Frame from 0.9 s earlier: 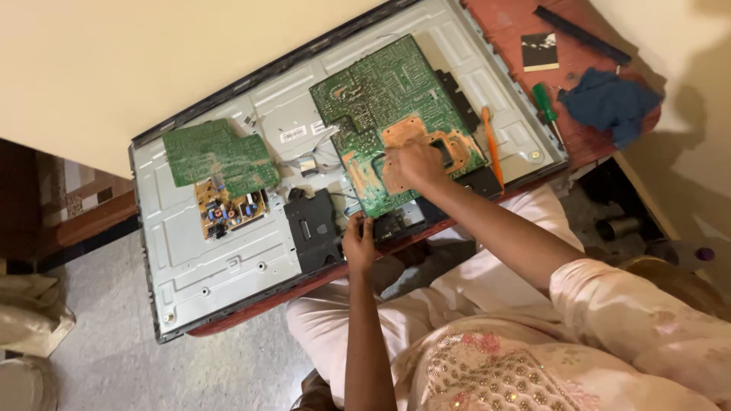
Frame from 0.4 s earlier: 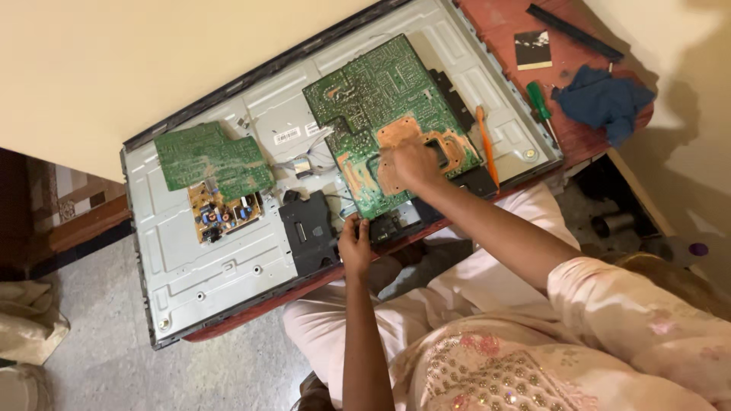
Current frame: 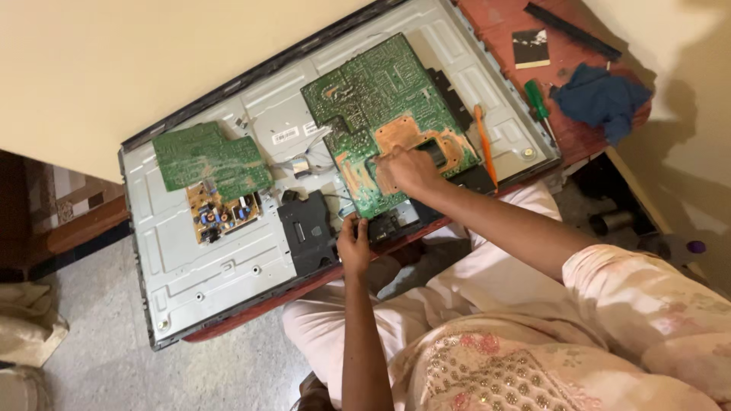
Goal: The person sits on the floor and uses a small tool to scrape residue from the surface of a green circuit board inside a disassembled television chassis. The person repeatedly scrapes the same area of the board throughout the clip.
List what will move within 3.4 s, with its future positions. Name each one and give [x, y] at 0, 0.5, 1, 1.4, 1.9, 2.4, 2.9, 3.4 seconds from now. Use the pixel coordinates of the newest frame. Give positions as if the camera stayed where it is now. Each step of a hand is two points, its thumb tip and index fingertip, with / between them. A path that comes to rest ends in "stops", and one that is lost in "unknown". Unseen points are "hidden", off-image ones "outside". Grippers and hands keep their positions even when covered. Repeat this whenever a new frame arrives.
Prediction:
small scraping tool: [379, 159] [381, 153] [376, 133] [391, 165] [374, 131] [378, 134] [391, 152] [395, 161]
right hand: [392, 160]/[381, 155] [390, 160]/[378, 155] [384, 144]/[385, 143] [403, 167]/[389, 166] [381, 137]/[382, 138] [388, 142]/[381, 140] [402, 156]/[390, 154] [411, 167]/[391, 161]

